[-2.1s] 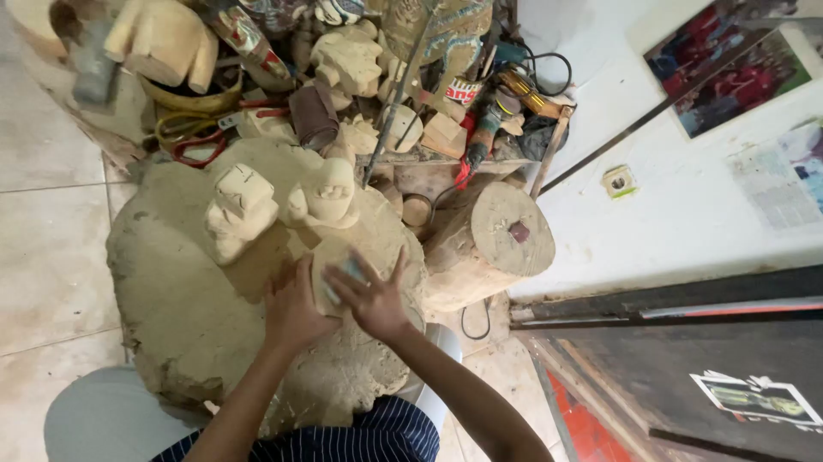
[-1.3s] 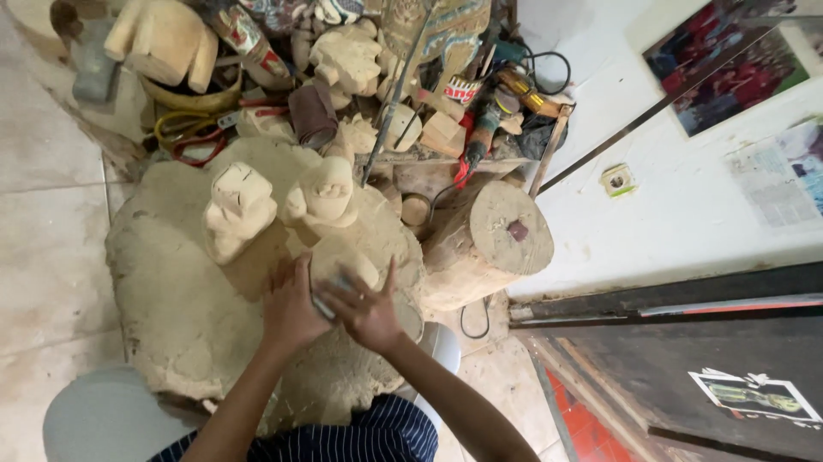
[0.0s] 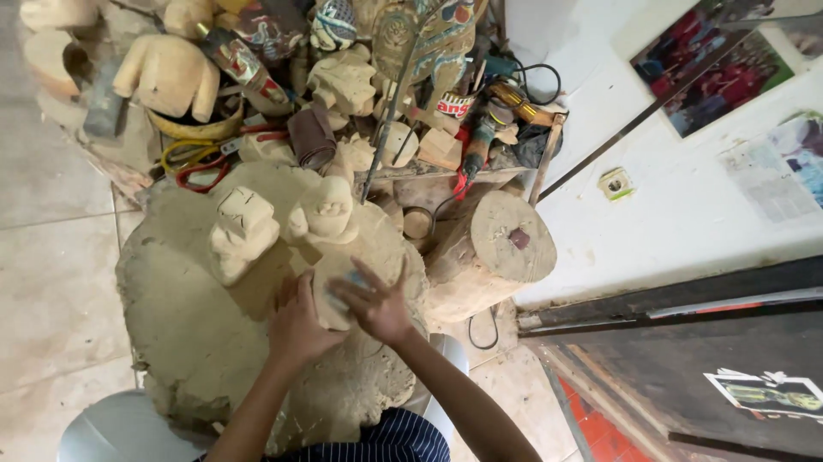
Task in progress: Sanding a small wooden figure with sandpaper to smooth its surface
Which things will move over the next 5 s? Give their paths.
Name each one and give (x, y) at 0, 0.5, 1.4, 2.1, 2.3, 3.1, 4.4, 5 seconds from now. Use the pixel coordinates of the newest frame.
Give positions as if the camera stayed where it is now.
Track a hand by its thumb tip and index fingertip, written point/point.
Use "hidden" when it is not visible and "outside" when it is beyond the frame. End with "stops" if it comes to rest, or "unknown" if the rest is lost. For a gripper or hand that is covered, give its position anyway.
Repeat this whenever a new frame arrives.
small carved wooden figure: (333, 284) (336, 279) (338, 286) (339, 289) (341, 289) (356, 286) (352, 294) (348, 295)
folded piece of sandpaper: (348, 287) (347, 289) (365, 266) (386, 263) (379, 269) (391, 292) (394, 295) (391, 287)
left hand: (351, 328)/(313, 264) (352, 326)/(315, 263) (355, 325)/(314, 266) (352, 327)/(314, 267) (348, 331)/(315, 264) (380, 320)/(356, 256) (348, 306)/(320, 265) (365, 325)/(331, 274)
right hand: (345, 293)/(329, 288) (346, 298)/(329, 292) (359, 267)/(355, 255) (387, 264)/(380, 257) (381, 268)/(371, 260) (398, 291)/(381, 289) (396, 299)/(383, 280) (385, 289)/(376, 277)

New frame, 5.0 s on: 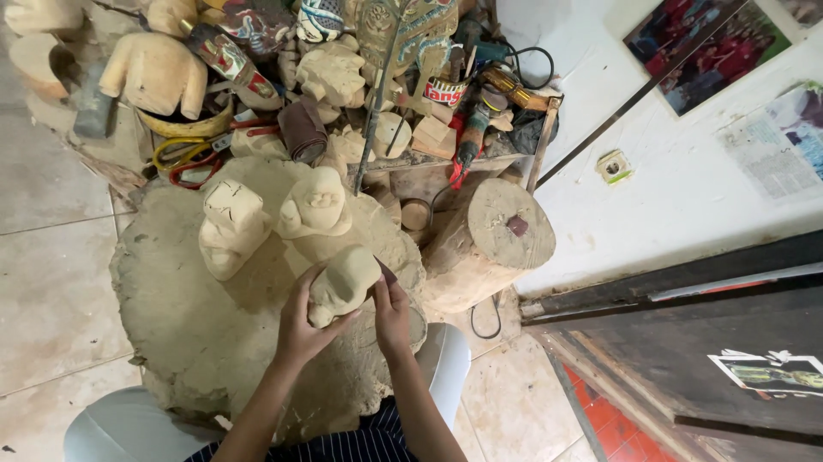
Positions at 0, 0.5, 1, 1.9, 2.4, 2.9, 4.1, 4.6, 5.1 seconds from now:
small carved wooden figure: (342, 284) (336, 286) (333, 285) (347, 278) (349, 277) (352, 272) (352, 270) (352, 274) (352, 264)
folded piece of sandpaper: (386, 273) (377, 277) (368, 261) (366, 251) (360, 241) (373, 255) (369, 248) (360, 235) (367, 237)
left hand: (360, 312)/(323, 262) (344, 313)/(326, 263) (349, 235)/(356, 233) (354, 268)/(352, 244) (356, 268)/(351, 230) (351, 265)/(359, 227) (342, 258)/(351, 226) (347, 257)/(348, 225) (348, 258)/(340, 220)
right hand: (380, 276)/(371, 265) (374, 283)/(367, 263) (372, 270)/(361, 253) (361, 252)/(356, 260) (339, 231)/(331, 237) (373, 257)/(358, 274) (374, 257)/(362, 235) (355, 236)/(356, 263) (371, 231)/(350, 244)

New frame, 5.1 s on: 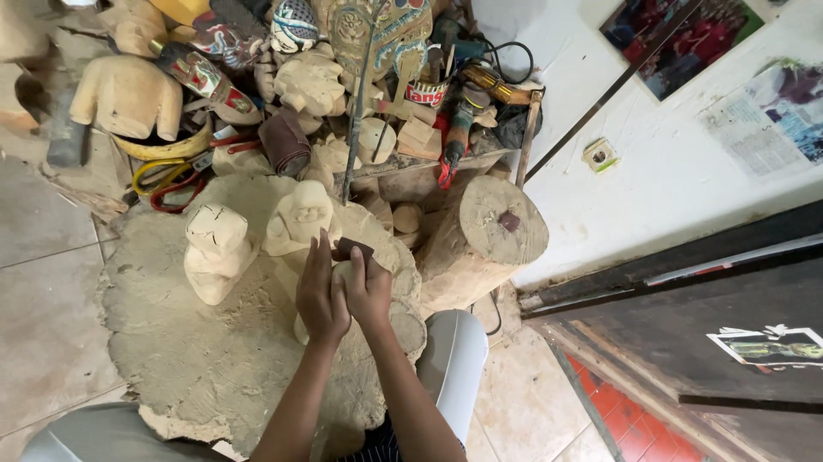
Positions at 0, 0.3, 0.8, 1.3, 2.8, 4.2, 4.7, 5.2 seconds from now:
small carved wooden figure: (342, 280) (343, 282) (346, 286) (347, 284) (342, 297) (348, 285) stops
folded piece of sandpaper: (355, 250) (372, 262) (370, 262) (366, 268) hidden (373, 268) (371, 267) (357, 257)
left hand: (337, 273)/(327, 235) (334, 275)/(327, 237) (337, 274)/(331, 236) (337, 275)/(336, 241) (339, 277)/(343, 248) stops
right hand: (358, 245)/(338, 259) (373, 257)/(354, 259) (374, 261)/(352, 251) (368, 270)/(353, 252) (344, 285)/(335, 272) (380, 266)/(358, 255) (378, 266)/(359, 261) (366, 252)/(348, 257)

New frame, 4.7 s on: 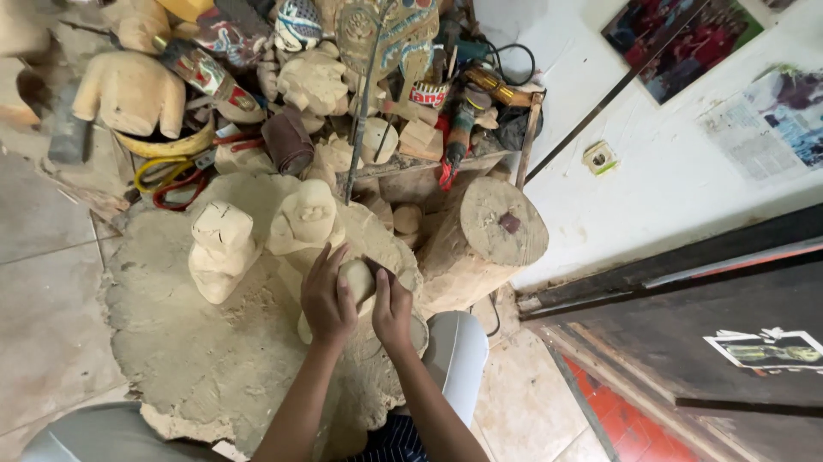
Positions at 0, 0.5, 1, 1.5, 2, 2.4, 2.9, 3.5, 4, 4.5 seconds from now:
small carved wooden figure: (356, 285) (355, 287) (358, 288) (357, 287) (356, 286) (376, 294) (343, 313) (313, 344) (342, 305) (339, 305)
folded piece of sandpaper: (378, 269) (364, 259) (366, 258) (363, 259) (375, 265) (400, 287) (373, 306) (340, 370) (387, 298) (374, 300)
left hand: (343, 278)/(348, 247) (343, 279)/(348, 248) (345, 280)/(349, 246) (345, 279)/(346, 241) (354, 282)/(358, 259) (376, 286)/(388, 268) (322, 307)/(350, 285) (287, 344)/(282, 320) (320, 312)/(319, 284) (318, 309)/(321, 281)
right hand: (385, 268)/(366, 263) (373, 254)/(355, 259) (374, 249)/(351, 255) (362, 254)/(353, 276) (376, 261)/(358, 267) (405, 284)/(383, 277) (372, 305)/(359, 285) (332, 369)/(314, 348) (375, 298)/(375, 284) (346, 291)/(343, 284)

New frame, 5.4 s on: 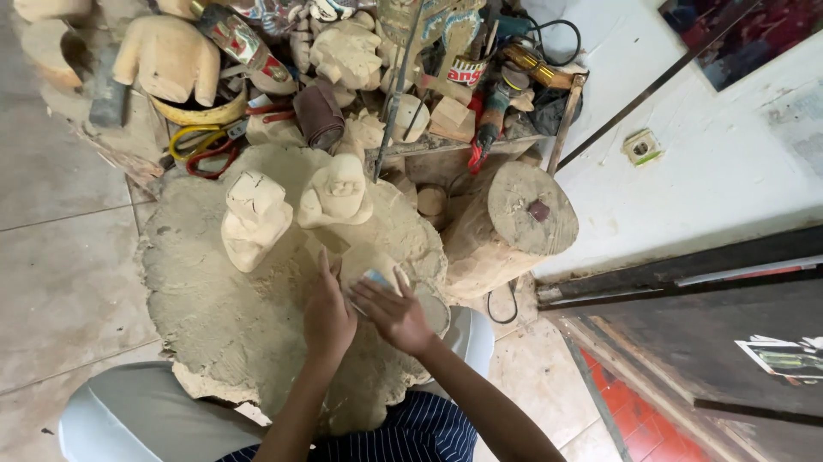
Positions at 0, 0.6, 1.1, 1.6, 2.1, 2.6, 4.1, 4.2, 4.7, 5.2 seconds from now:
small carved wooden figure: (360, 272) (355, 276) (363, 271) (358, 282) (360, 278) (362, 267) (346, 285) (351, 281) (357, 278) (358, 283)
folded piece of sandpaper: (373, 281) (371, 279) (356, 299) (384, 276) (375, 298) (366, 289) (353, 263) (357, 267) (375, 285) (389, 287)
left hand: (342, 298)/(323, 248) (334, 293)/(319, 250) (334, 296)/(324, 251) (333, 293)/(328, 256) (330, 290)/(327, 255) (333, 285)/(327, 254) (335, 286)/(315, 265) (335, 285)/(314, 265) (336, 283)/(321, 267) (333, 281)/(322, 266)
right hand: (359, 314)/(352, 298) (370, 299)/(357, 290) (355, 305)/(347, 298) (381, 292)/(371, 281) (372, 314)/(363, 298) (360, 305)/(349, 293) (340, 287)/(331, 273) (344, 299)/(333, 283) (370, 303)/(361, 280) (379, 303)/(377, 279)

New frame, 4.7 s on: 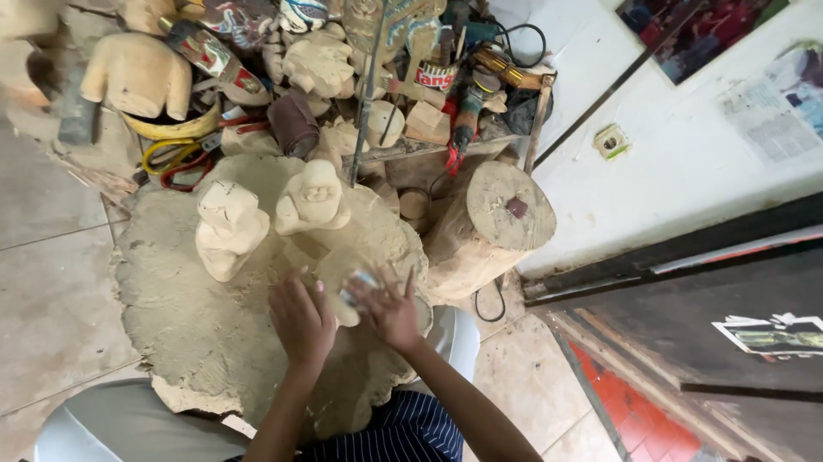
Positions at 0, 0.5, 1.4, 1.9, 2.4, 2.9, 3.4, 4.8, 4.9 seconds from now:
small carved wooden figure: (339, 278) (341, 283) (349, 282) (316, 271) (330, 289) (331, 293) (331, 295) (346, 278) (349, 279)
folded piece of sandpaper: (358, 285) (372, 285) (399, 273) (402, 294) (407, 298) (406, 302) (398, 299) (373, 271) (372, 271)
left hand: (319, 284)/(303, 269) (316, 282)/(304, 269) (346, 309)/(344, 253) (328, 281)/(298, 240) (318, 284)/(323, 282) (320, 282)/(332, 288) (334, 284)/(312, 274) (357, 271)/(347, 245) (344, 262)/(347, 244)
right hand: (354, 302)/(343, 281) (363, 302)/(359, 279) (414, 263)/(398, 259) (416, 285)/(398, 280) (424, 289)/(405, 282) (421, 295)/(406, 289) (407, 299)/(393, 289) (373, 277)/(365, 266) (372, 278)/(365, 264)

